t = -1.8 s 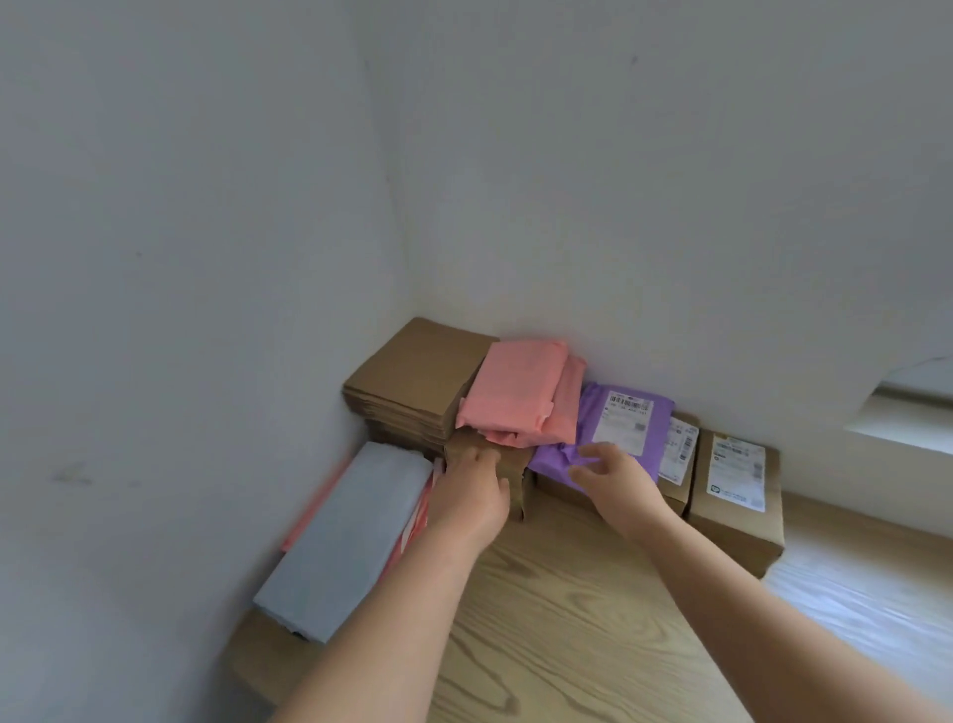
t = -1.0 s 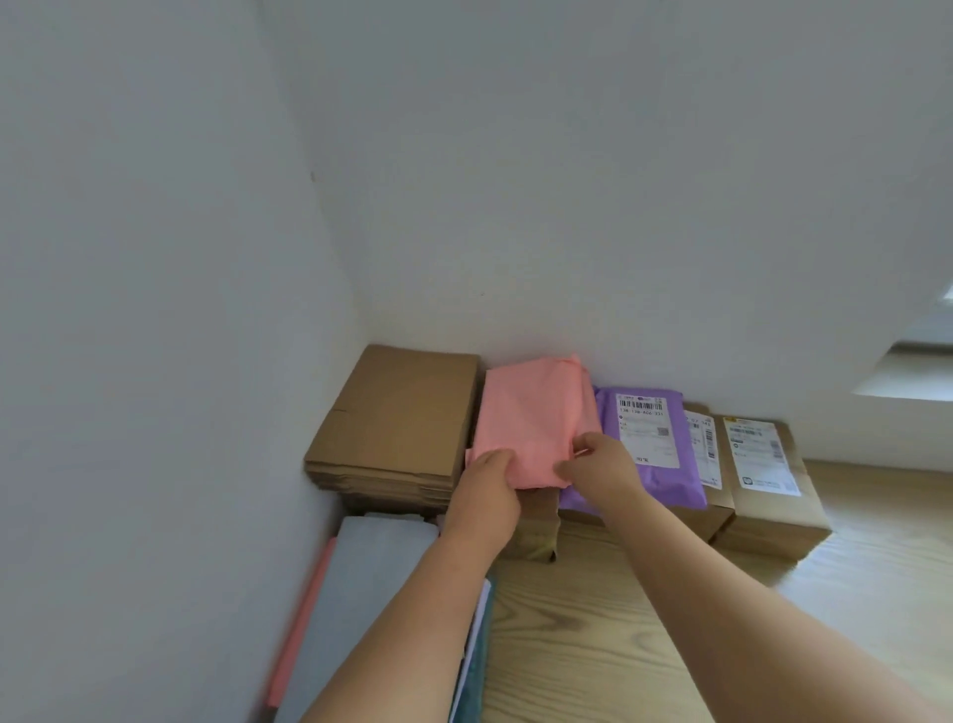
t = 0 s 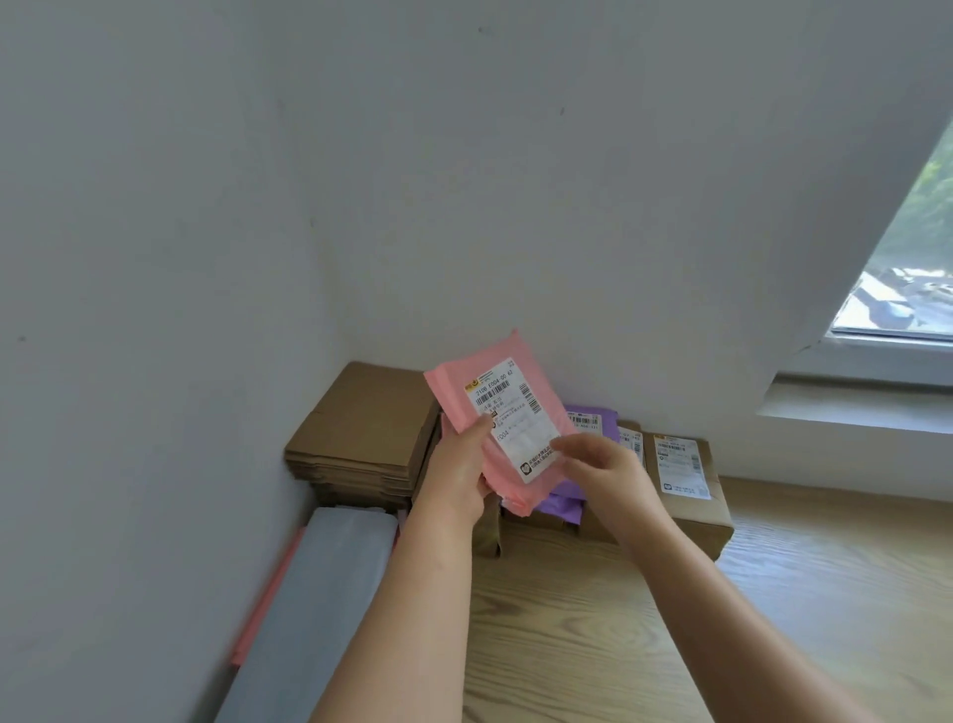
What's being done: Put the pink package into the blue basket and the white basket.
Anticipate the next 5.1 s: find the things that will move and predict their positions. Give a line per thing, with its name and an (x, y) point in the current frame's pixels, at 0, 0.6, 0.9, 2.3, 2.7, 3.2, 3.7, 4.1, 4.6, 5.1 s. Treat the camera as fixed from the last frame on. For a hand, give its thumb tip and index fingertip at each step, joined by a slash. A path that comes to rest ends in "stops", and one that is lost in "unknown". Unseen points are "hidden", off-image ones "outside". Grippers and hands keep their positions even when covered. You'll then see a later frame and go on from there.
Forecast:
pink package with yellow-marked label: (506, 420) (549, 479) (559, 484) (604, 680) stops
pink package with white barcode label: hidden hidden hidden (494, 441) (492, 433) (482, 431) (517, 435) (547, 455) (541, 480) (562, 497)
left hand: (490, 420)/(491, 413) (518, 456)/(526, 457) (530, 461)/(526, 457) (498, 565)/(498, 541) (458, 494)/(468, 470) (464, 477)/(471, 469) (428, 394)/(481, 415) (491, 459)/(495, 449) (487, 472)/(493, 450) (557, 441)/(550, 429)
right hand: (560, 461)/(548, 442) (586, 476)/(583, 474) (593, 481)/(589, 483) (646, 686)/(650, 688) (545, 455)/(549, 454) (514, 462)/(507, 455) (595, 463)/(577, 442) (620, 466)/(613, 422) (612, 452)/(644, 407) (572, 502)/(574, 491)

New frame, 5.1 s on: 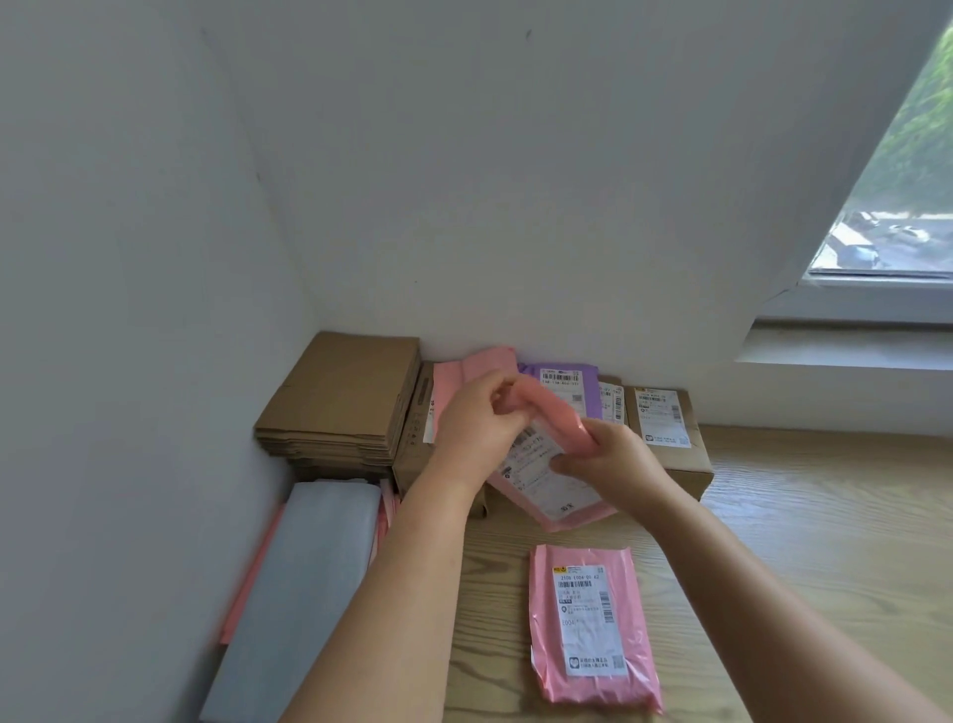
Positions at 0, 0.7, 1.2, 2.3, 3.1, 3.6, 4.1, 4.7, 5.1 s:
pink package with yellow-marked label: (593, 626) (593, 626) (593, 626) (736, 590) outside outside outside outside outside
pink package with white barcode label: (545, 456) (557, 448) (544, 535) (670, 596) outside outside outside outside outside
left hand: (538, 399)/(530, 387) (546, 445)/(528, 433) (527, 522)/(526, 521) (646, 586)/(655, 585) outside outside outside outside outside
right hand: (556, 460)/(557, 449) (578, 453)/(569, 432) (612, 493)/(612, 502) (728, 614)/(726, 605) outside outside outside outside outside

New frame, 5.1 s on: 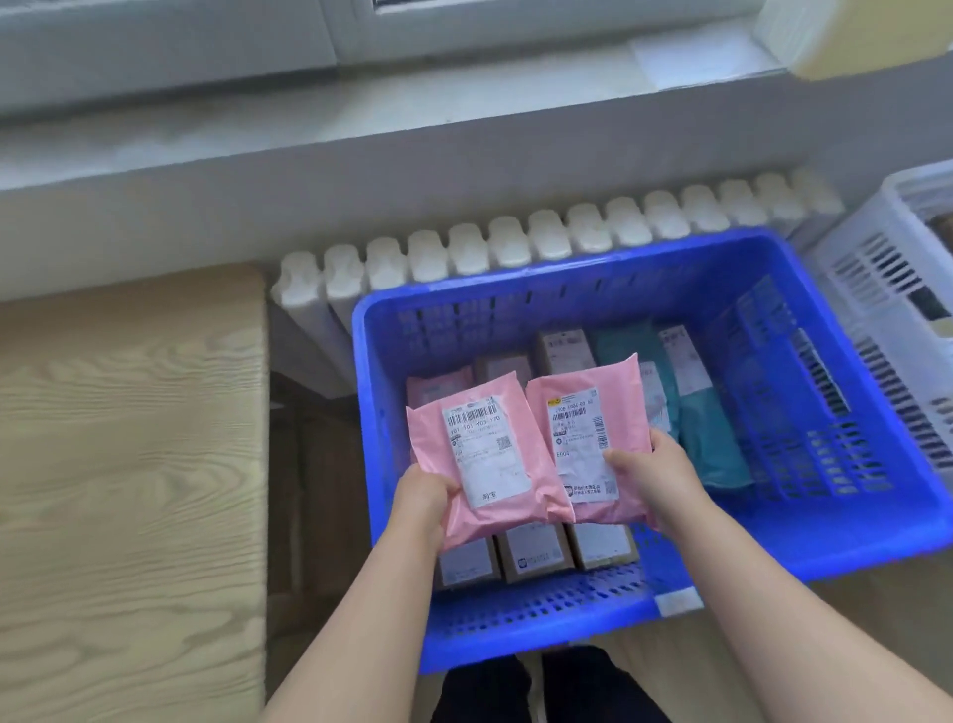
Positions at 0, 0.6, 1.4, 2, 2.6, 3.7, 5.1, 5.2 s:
pink package with yellow-marked label: (591, 443) (527, 399) (518, 404) (519, 403) (528, 410) (783, 377) outside outside
pink package with white barcode label: (484, 458) (454, 415) (444, 423) (445, 423) (446, 426) (450, 420) stops
left hand: (450, 499)/(454, 469) (424, 433)/(421, 416) (463, 426)/(452, 397) (468, 434)/(456, 400) (460, 460)/(443, 424) (713, 391)/(701, 377) outside outside
right hand: (608, 461)/(611, 442) (537, 413)/(543, 397) (531, 415)/(539, 406) (534, 409)/(543, 407) (544, 415)/(549, 409) (783, 396)/(784, 381) outside outside

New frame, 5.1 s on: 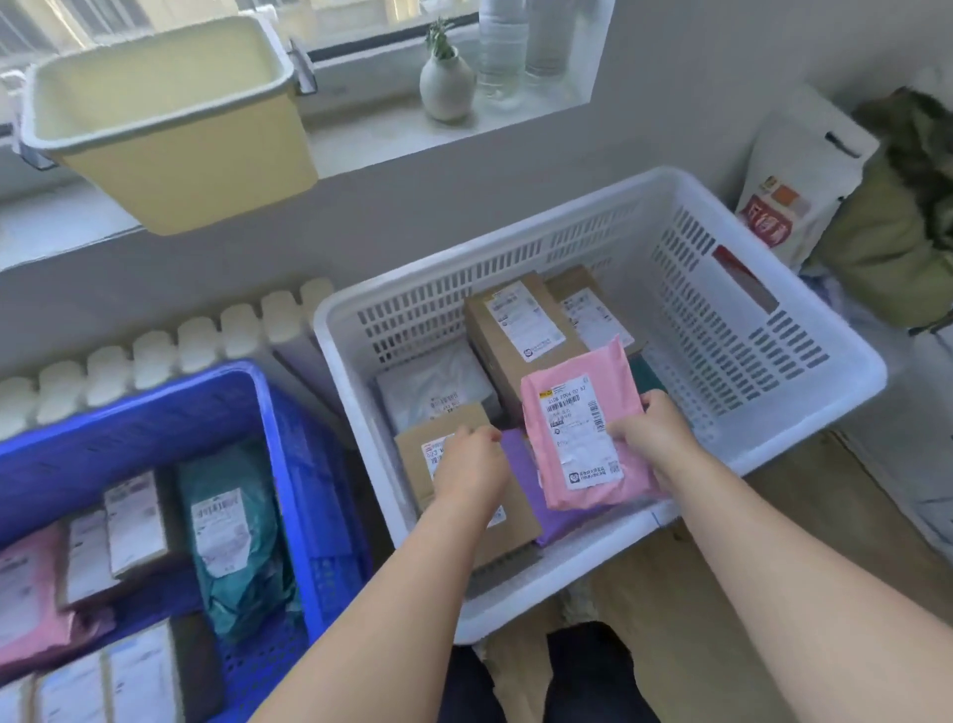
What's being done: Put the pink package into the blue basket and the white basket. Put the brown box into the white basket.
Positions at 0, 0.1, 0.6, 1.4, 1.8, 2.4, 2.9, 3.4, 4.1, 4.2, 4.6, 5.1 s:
pink package with yellow-marked label: (585, 428) (577, 428) (562, 466) (551, 473) (556, 468) (575, 481) hidden hidden hidden hidden hidden hidden
left hand: (485, 451)/(495, 429) (487, 443)/(494, 432) (533, 488)/(515, 470) (542, 507)/(521, 469) (535, 489)/(518, 473) (434, 452)/(421, 390) outside outside unknown
right hand: (616, 432)/(626, 409) (617, 432)/(618, 411) (587, 462)/(582, 458) (579, 471)/(541, 432) (582, 477)/(553, 438) (531, 394)/(517, 400) (156, 716)/(136, 697) outside unknown

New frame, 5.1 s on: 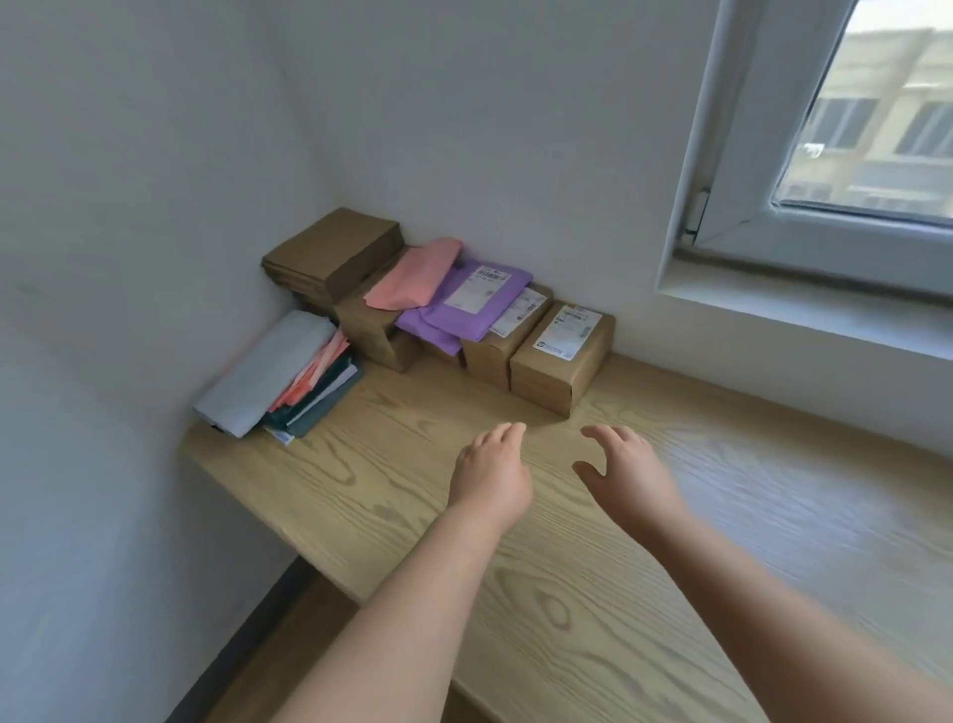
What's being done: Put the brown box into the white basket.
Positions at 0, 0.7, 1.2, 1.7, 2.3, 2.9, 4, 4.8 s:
brown cardboard box with yellow-marked label: (563, 353) (563, 353) (567, 370) (556, 444) (542, 404) (497, 350) (560, 389) outside
left hand: (518, 457)/(520, 414) (524, 366)/(544, 332) (517, 383)/(538, 376) (515, 450)/(502, 428) (495, 401)/(494, 411) (429, 348)/(452, 332) (495, 362)/(519, 351) unknown
right hand: (576, 459)/(583, 425) (560, 366)/(586, 360) (561, 398)/(575, 383) (561, 477)/(602, 468) (527, 450)/(566, 427) (463, 369)/(511, 349) (535, 418)/(540, 392) unknown

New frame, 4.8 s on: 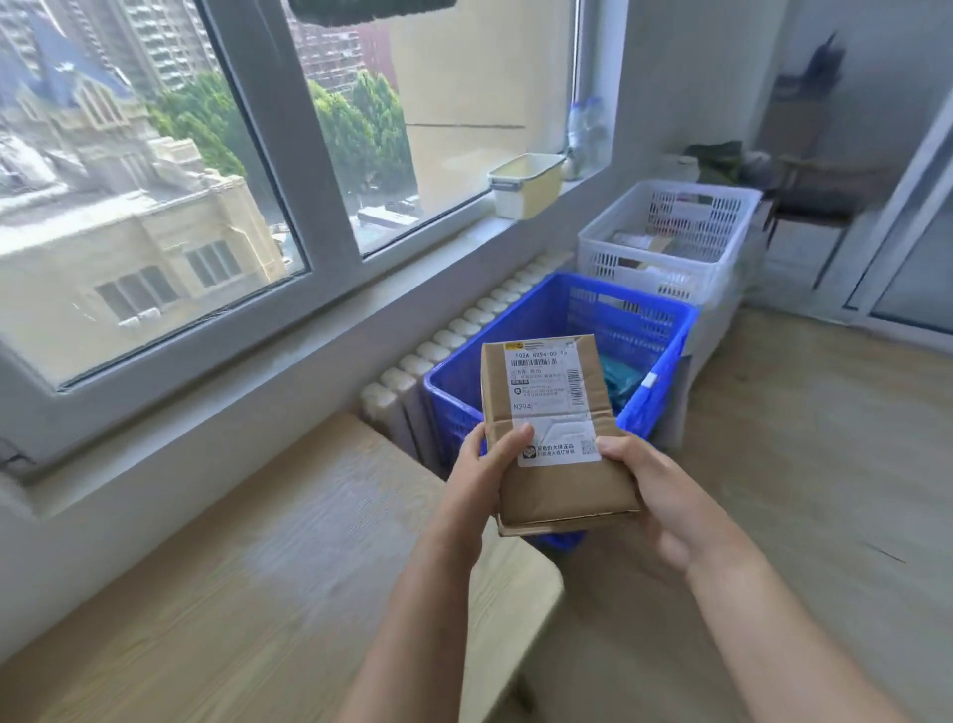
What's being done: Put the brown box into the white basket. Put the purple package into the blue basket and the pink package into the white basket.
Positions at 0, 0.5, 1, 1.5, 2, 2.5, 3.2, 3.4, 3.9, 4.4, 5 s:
brown cardboard box with yellow-marked label: (555, 432) (734, 338) (779, 243) (783, 204) (716, 189) (684, 186) (655, 214) (646, 226) (643, 232) (647, 220) (647, 220)
left hand: (536, 429)/(531, 419) (720, 331)/(717, 336) (763, 235)/(771, 243) (774, 198)/(779, 203) (710, 181)/(711, 189) (680, 181)/(684, 185) (655, 237)/(634, 236) (656, 245)/(634, 241) (654, 246)/(632, 243) (650, 251)/(633, 241) (657, 243)/(642, 234)
right hand: (593, 444)/(571, 435) (777, 336)/(758, 336) (812, 230)/(797, 243) (808, 190)/(795, 204) (732, 174)/(724, 188) (694, 176)/(688, 187) (663, 197)/(655, 215) (655, 214)/(649, 222) (650, 219)/(646, 222) (652, 226)/(635, 218) (660, 212)/(645, 207)

